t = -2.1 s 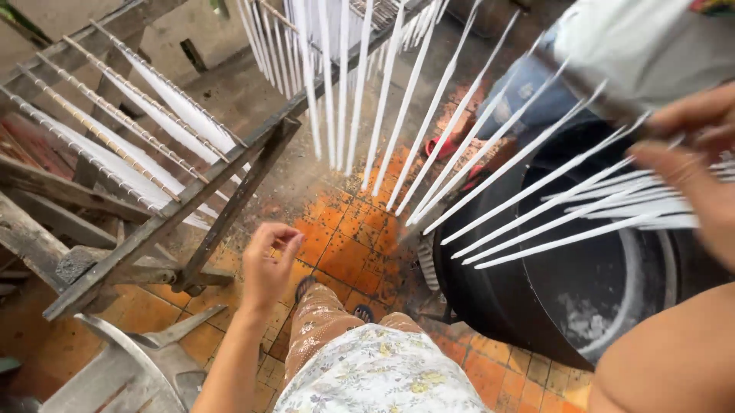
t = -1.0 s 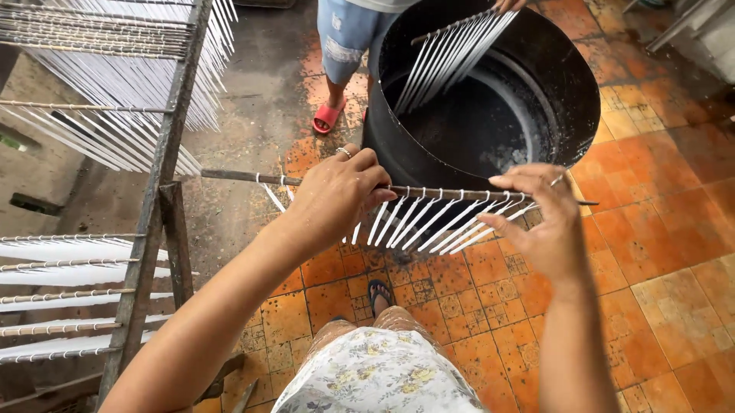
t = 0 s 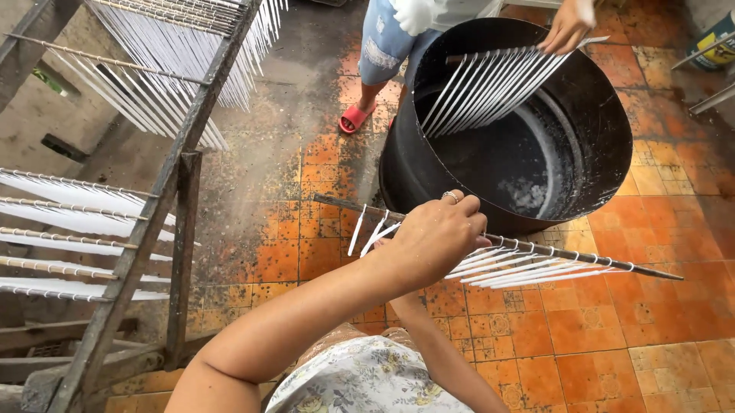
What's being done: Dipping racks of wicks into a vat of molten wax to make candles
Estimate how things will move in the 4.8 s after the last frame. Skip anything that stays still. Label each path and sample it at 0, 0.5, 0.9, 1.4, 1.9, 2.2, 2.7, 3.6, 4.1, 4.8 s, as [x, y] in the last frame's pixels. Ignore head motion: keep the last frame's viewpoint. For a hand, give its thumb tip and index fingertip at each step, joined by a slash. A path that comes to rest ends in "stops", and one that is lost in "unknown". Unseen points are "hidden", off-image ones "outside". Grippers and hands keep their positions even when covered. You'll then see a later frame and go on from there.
wooden rod with hanging white candle wicks: [477, 250] [550, 246] [561, 239] [563, 238] [544, 244] [554, 253] [563, 247] [565, 259] [584, 256] [613, 271]
left hand: [482, 244]/[471, 230] [553, 239]/[533, 228] [567, 230]/[554, 221] [565, 229]/[559, 221] [590, 254]/[593, 238] [599, 260]/[599, 244] [619, 256]/[625, 242] [557, 248]/[557, 237] [576, 245]/[572, 234] [609, 255]/[596, 243]
right hand: [341, 285]/[345, 280] [489, 333]/[469, 327] [632, 242]/[633, 235] [638, 251]/[642, 239] [622, 260]/[634, 240] [632, 267]/[637, 254] [643, 270]/[631, 254] [644, 278]/[640, 264] [486, 277]/[479, 284] [441, 285]/[439, 300]

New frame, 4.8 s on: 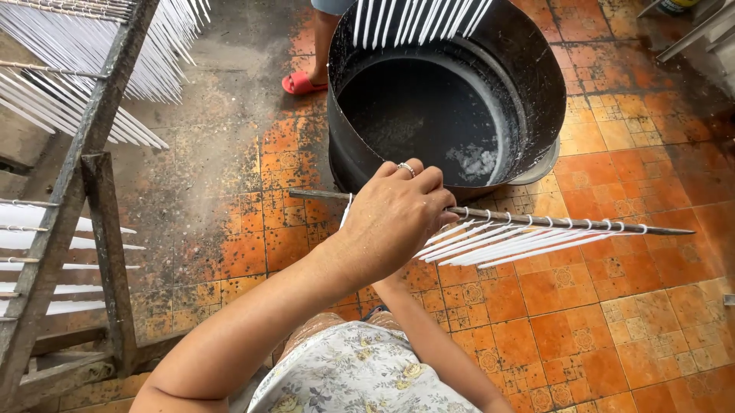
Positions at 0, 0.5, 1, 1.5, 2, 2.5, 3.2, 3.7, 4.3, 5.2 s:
wooden rod with hanging white candle wicks: [465, 232] [541, 162] [527, 4] [468, 30] [443, 80] [489, 14] [510, 29] [508, 34] [476, 54] [453, 54]
left hand: [460, 216]/[448, 204] [544, 116]/[523, 101] outside [452, 25]/[444, 25] [427, 85]/[423, 84] [478, 2]/[467, 5] [502, 7]/[492, 9] [498, 13]/[488, 14] [513, 29]/[519, 21] [514, 46]/[520, 47]
right hand: [360, 263]/[361, 279] [417, 299]/[421, 310] [481, 284]/[477, 283] [477, 251]/[472, 257] [505, 216]/[494, 225] [584, 52]/[576, 49] [600, 15]/[598, 15] [585, 29]/[586, 16] [553, 45]/[553, 42] [530, 51]/[530, 47]

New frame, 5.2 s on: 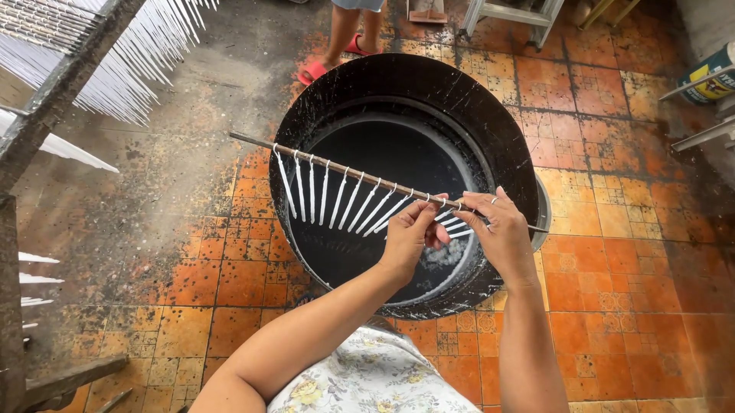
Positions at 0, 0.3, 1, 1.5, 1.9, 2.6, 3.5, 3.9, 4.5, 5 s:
wooden rod with hanging white candle wicks: [370, 195] [370, 198] [366, 201] [368, 199] [377, 194] [390, 194] [430, 208] [457, 205] [460, 216] [465, 220]
left hand: [438, 204]/[448, 204] [433, 205]/[434, 211] [386, 273]/[378, 273] [363, 275]/[361, 276] [362, 275]/[361, 275] [364, 276]/[364, 276] [422, 193]/[414, 182] [448, 191]/[434, 174] [456, 201]/[439, 184] [465, 209]/[447, 195]
right hand: [457, 213]/[460, 206] [454, 211]/[456, 206] [454, 217]/[457, 209] [466, 211]/[468, 206] [471, 209]/[474, 205] [489, 218]/[490, 203] [486, 232]/[503, 219] [328, 271]/[326, 259] [313, 267]/[322, 275] [312, 278]/[327, 288]

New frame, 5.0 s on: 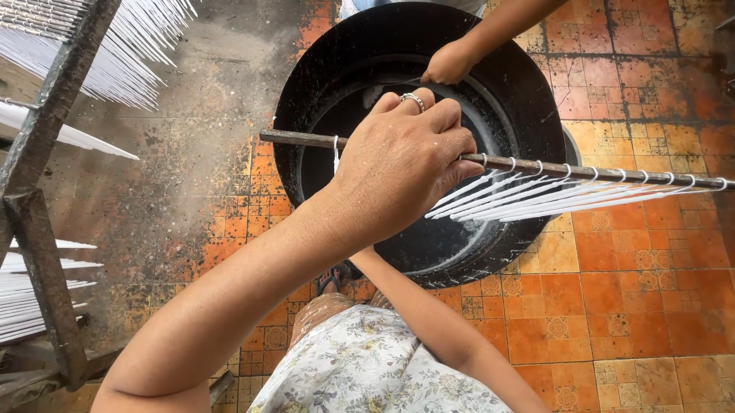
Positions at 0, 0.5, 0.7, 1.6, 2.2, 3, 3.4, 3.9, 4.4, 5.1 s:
wooden rod with hanging white candle wicks: [482, 181] [493, 185] [479, 189] [414, 155] [401, 72] [403, 167] [405, 184] [409, 185] [406, 154] [460, 109]
left hand: [481, 169]/[461, 155] [492, 168]/[474, 151] [468, 174]/[452, 162] [400, 135]/[394, 131] [384, 69]/[378, 64] [390, 179]/[385, 176] [393, 196]/[390, 192] [396, 195]/[393, 194] [394, 163]/[389, 161] [455, 82]/[437, 82]
right hand: [330, 251]/[346, 260] [349, 262]/[371, 273] [396, 269]/[396, 289] [445, 239]/[443, 234] [436, 236]/[438, 227] [445, 236]/[444, 230] [447, 231]/[446, 226] [446, 245]/[446, 238] [438, 238]/[437, 229] [589, 95]/[603, 71]

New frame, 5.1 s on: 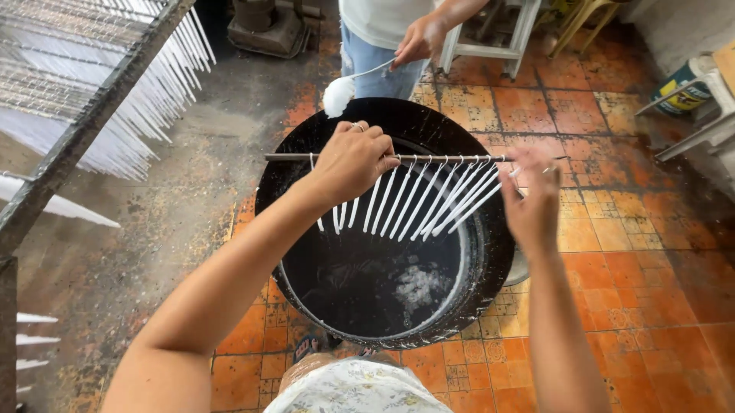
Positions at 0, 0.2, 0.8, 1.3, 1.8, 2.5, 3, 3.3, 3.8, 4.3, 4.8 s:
wooden rod with hanging white candle wicks: [404, 181] [414, 177] [405, 199] [393, 208] [386, 208] [379, 209] [387, 199] [389, 180] [375, 148] [359, 207] [366, 200]
left hand: [398, 161]/[384, 161] [414, 153]/[398, 155] [402, 174]/[392, 163] [403, 188]/[399, 177] [394, 190]/[388, 180] [403, 188]/[389, 175] [410, 175]/[396, 156] [407, 154]/[395, 139] [375, 130]/[371, 124] [359, 215]/[355, 211] [364, 206]/[360, 203]
right hand: [503, 171]/[510, 154] [528, 164]/[534, 148] [528, 193]/[535, 181] [500, 200]/[508, 193] [480, 252]/[489, 226] [448, 264]/[451, 239] [437, 270]/[441, 242] [424, 288]/[424, 271] [407, 314]/[405, 298] [418, 302]/[411, 297] [400, 302]/[417, 268]

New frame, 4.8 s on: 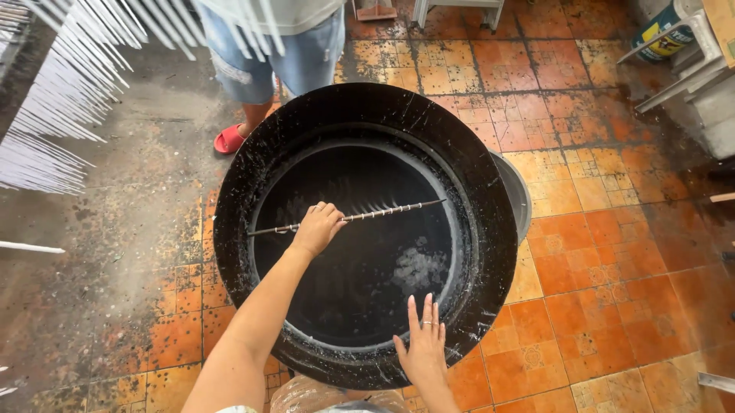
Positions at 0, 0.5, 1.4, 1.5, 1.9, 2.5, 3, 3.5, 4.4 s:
wooden rod with hanging white candle wicks: [347, 216] [354, 220] [363, 266] [361, 269] [352, 289] [351, 296] [367, 285] [364, 296] [379, 301]
left hand: [345, 222]/[340, 218] [351, 219]/[345, 213] [369, 250]/[355, 235] [368, 252]/[354, 239] [364, 270]/[354, 257] [362, 273]/[354, 262] [355, 364]/[340, 342] [327, 359]/[317, 362] [300, 344]/[268, 303]
right hand: [396, 336]/[411, 298] [402, 335]/[399, 334] [481, 242]/[486, 215] [471, 244]/[474, 223] [460, 273]/[466, 263] [452, 289]/[456, 266] [460, 281]/[466, 266] [474, 305]/[478, 288] [492, 317]/[497, 299]

